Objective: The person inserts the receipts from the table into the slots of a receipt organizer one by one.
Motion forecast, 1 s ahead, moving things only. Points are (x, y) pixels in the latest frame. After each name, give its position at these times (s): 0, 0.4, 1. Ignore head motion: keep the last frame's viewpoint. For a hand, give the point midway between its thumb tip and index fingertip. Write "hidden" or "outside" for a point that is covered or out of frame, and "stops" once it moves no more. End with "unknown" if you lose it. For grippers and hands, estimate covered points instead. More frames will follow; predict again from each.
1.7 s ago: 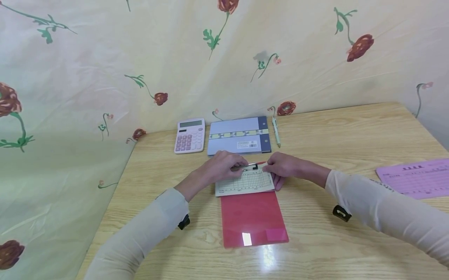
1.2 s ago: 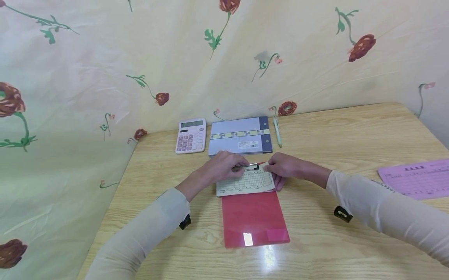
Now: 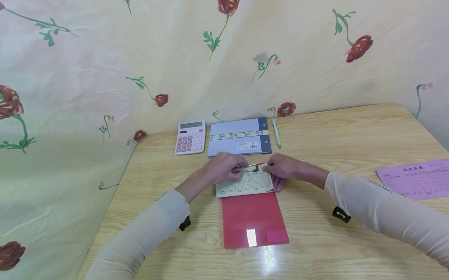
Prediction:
right hand: (271, 174) (281, 167) (321, 145)

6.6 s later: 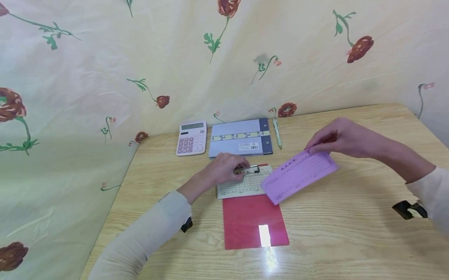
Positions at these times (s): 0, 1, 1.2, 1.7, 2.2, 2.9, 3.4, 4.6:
purple paper receipt: (300, 175) (254, 193) (252, 192) (251, 191) (251, 190) (247, 184) stops
right hand: (318, 153) (272, 175) (271, 173) stops

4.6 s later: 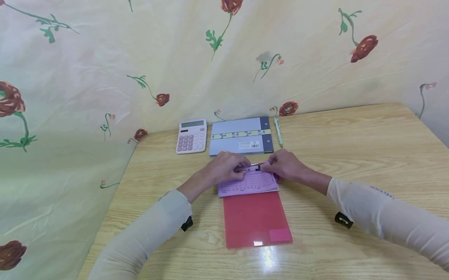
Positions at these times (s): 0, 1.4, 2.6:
left hand: (254, 170) (235, 186) (238, 198)
right hand: (272, 170) (274, 178) (278, 186)

